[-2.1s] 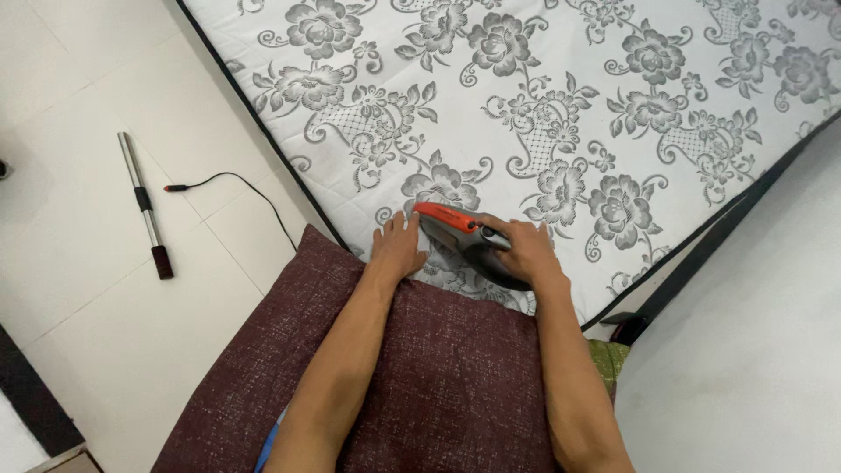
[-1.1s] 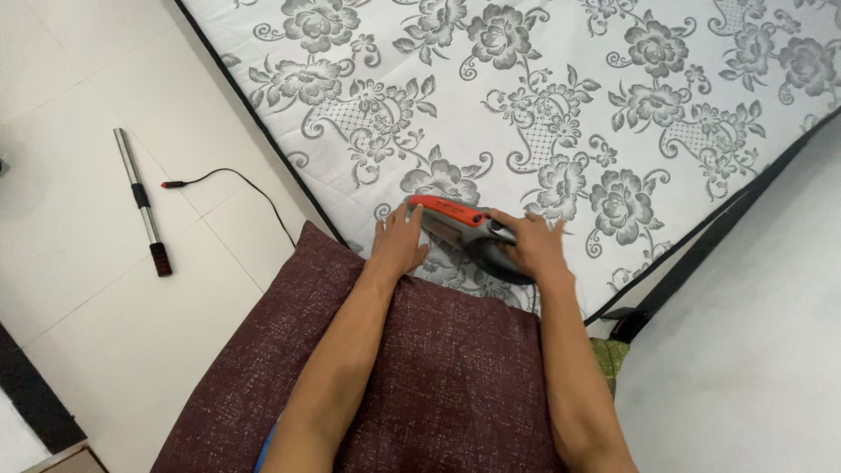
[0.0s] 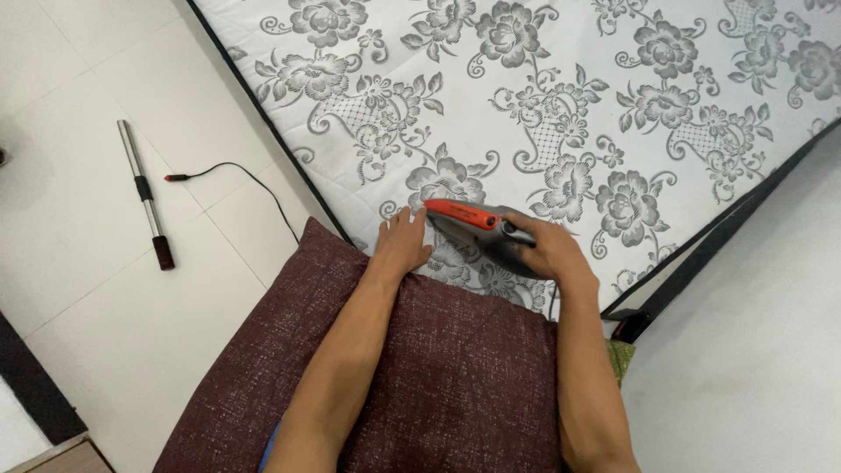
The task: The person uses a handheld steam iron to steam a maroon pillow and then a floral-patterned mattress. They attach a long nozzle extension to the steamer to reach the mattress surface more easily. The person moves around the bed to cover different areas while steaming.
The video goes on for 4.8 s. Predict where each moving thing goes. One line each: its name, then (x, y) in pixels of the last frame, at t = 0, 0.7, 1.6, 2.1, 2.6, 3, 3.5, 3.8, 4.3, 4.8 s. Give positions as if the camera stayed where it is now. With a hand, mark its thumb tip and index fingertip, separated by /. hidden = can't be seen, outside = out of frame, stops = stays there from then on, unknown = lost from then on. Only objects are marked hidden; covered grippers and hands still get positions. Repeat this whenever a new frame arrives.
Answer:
orange and grey handheld steamer: (482, 234) (444, 216) (533, 279) (503, 252) (462, 227) (436, 207) (453, 218) (490, 253) (518, 269) (473, 230)
right hand: (520, 249)/(507, 216) (461, 230)/(458, 196) (563, 299)/(547, 256) (524, 270)/(514, 232) (473, 238)/(470, 208) (443, 213)/(444, 183) (465, 229)/(464, 200) (507, 270)/(500, 230) (546, 288)/(527, 247) (486, 250)/(479, 220)

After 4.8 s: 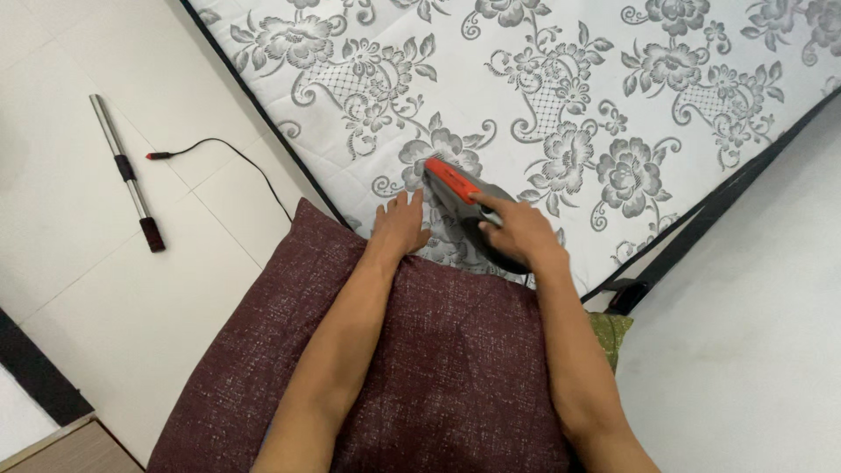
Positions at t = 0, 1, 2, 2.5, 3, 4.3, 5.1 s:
orange and grey handheld steamer: (469, 208) (442, 171) (443, 259) (411, 228) (388, 199) (481, 281) (435, 243)
left hand: (428, 237)/(416, 190) (423, 244)/(405, 202) (395, 276)/(366, 242) (400, 251)/(373, 208) (393, 263)/(365, 217) (406, 281)/(380, 237) (404, 265)/(383, 225)
right hand: (482, 229)/(475, 197) (453, 191)/(450, 153) (472, 278)/(453, 244) (431, 257)/(420, 214) (403, 234)/(389, 193) (507, 319)/(494, 271) (457, 283)/(455, 232)

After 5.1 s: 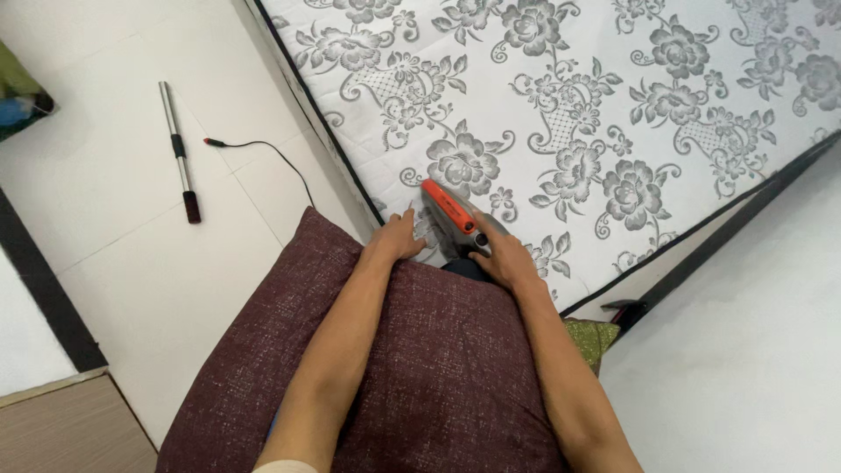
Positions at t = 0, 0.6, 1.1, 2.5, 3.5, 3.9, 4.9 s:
orange and grey handheld steamer: (456, 221) (451, 226) (473, 246) (437, 144) (427, 159) stops
silver and black extension tube: (179, 151) (179, 151) (179, 151) (179, 151) (179, 151) (179, 151) (189, 176)
left hand: (424, 242)/(408, 207) (413, 244)/(398, 210) (403, 240)/(388, 202) (254, 241)/(226, 204) (237, 242)/(209, 205) (152, 225)/(136, 189) (209, 214)/(190, 194)
right hand: (472, 257)/(475, 211) (478, 263)/(469, 229) (483, 264)/(484, 235) (424, 190)/(420, 161) (355, 219)/(332, 170) (239, 185)/(198, 135) (228, 210)/(208, 176)

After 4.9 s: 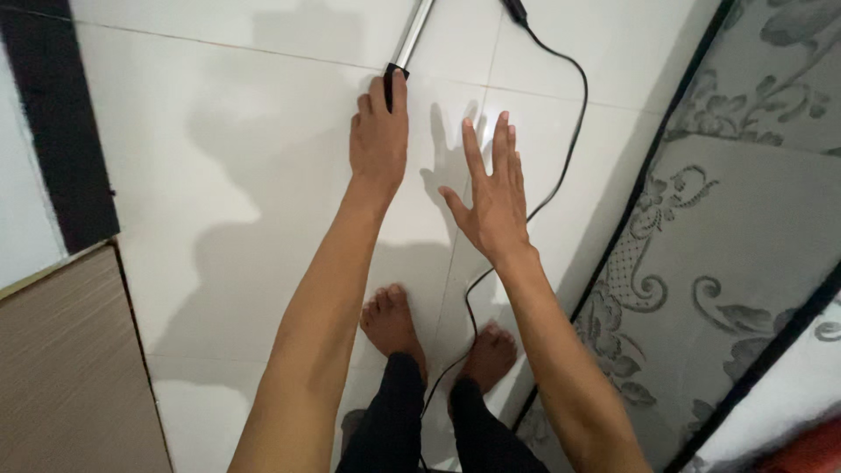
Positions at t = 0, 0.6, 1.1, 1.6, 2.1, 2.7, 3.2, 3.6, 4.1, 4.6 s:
orange and grey handheld steamer: (802, 453) (802, 453) (802, 453) outside outside outside outside outside outside outside
silver and black extension tube: (414, 33) (545, 114) (743, 212) outside outside outside outside outside outside outside
left hand: (393, 125)/(393, 75) (477, 241)/(461, 206) (670, 280)/(658, 236) outside outside outside outside outside outside outside
right hand: (442, 193)/(469, 122) (506, 290)/(541, 230) (669, 377)/(705, 341) outside/(727, 460) outside outside outside outside outside outside

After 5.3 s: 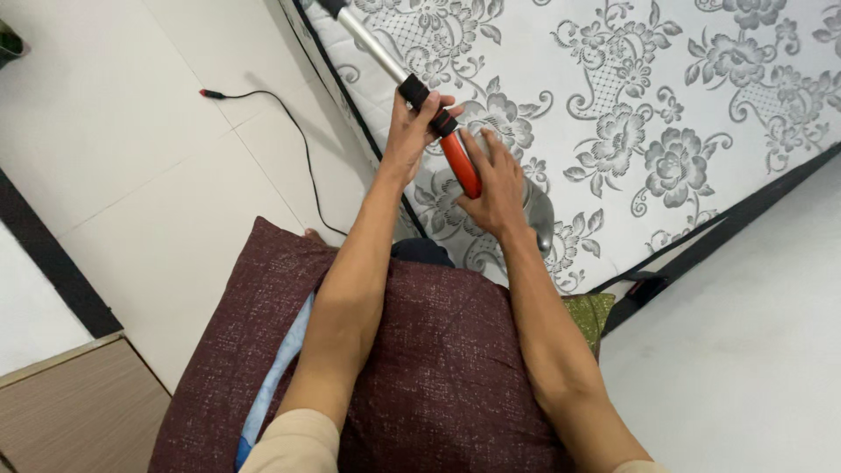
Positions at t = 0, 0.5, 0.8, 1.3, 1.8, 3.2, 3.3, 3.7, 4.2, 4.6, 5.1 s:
orange and grey handheld steamer: (486, 181) (482, 178) (478, 176) (480, 181) (483, 174) (466, 172) (465, 177) (478, 188) (478, 195) (523, 181) (503, 180)
silver and black extension tube: (365, 37) (366, 45) (382, 51) (372, 61) (372, 52) (366, 57) (377, 60) (387, 61) (393, 51) (494, 41) (524, 56)
left hand: (433, 94)/(427, 85) (432, 100)/(427, 90) (434, 108)/(427, 95) (439, 118)/(431, 105) (430, 95)/(418, 84) (427, 108)/(396, 89) (431, 112)/(406, 92) (448, 118)/(404, 94) (482, 154)/(458, 112) (512, 173)/(496, 126) (476, 197)/(471, 163)
right hand: (458, 202)/(464, 131) (458, 202)/(461, 132) (455, 202)/(451, 135) (454, 203)/(453, 135) (461, 195)/(462, 128) (440, 193)/(443, 123) (443, 205)/(467, 130) (475, 238)/(535, 200) (486, 224)/(513, 188) (513, 210)/(550, 180) (488, 194)/(523, 160)

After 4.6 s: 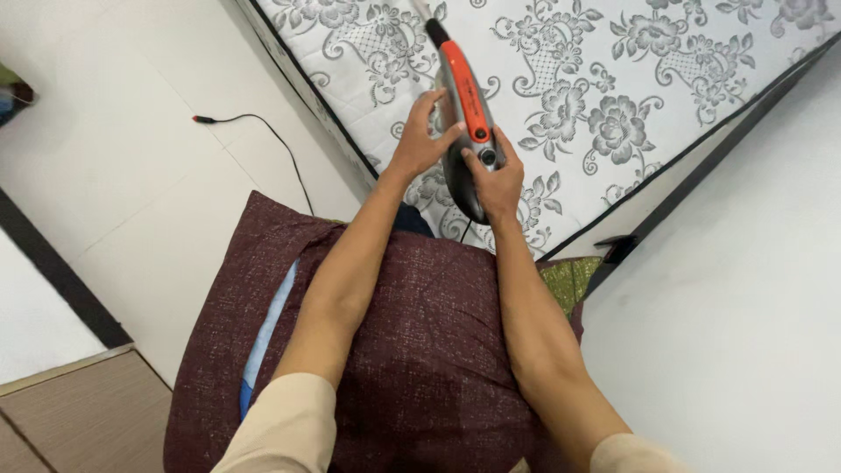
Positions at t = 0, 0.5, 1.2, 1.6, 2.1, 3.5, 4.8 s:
orange and grey handheld steamer: (470, 131) (450, 128) (412, 66) (447, 34) (450, 53) (436, 17) outside
silver and black extension tube: (426, 16) (447, 20) outside outside outside outside outside
maroon pillow: (388, 344) (388, 344) (388, 344) (275, 376) (240, 230) (182, 107) (182, 107)
left hand: (461, 126)/(442, 89) (430, 145)/(423, 118) (376, 161)/(381, 167) (259, 245)/(250, 248) (168, 235)/(178, 215) outside/(424, 10) outside
right hand: (464, 154)/(492, 128) (439, 139)/(465, 110) (398, 94)/(429, 74) (426, 68)/(465, 46) (425, 78)/(468, 65) (414, 38)/(462, 37) outside

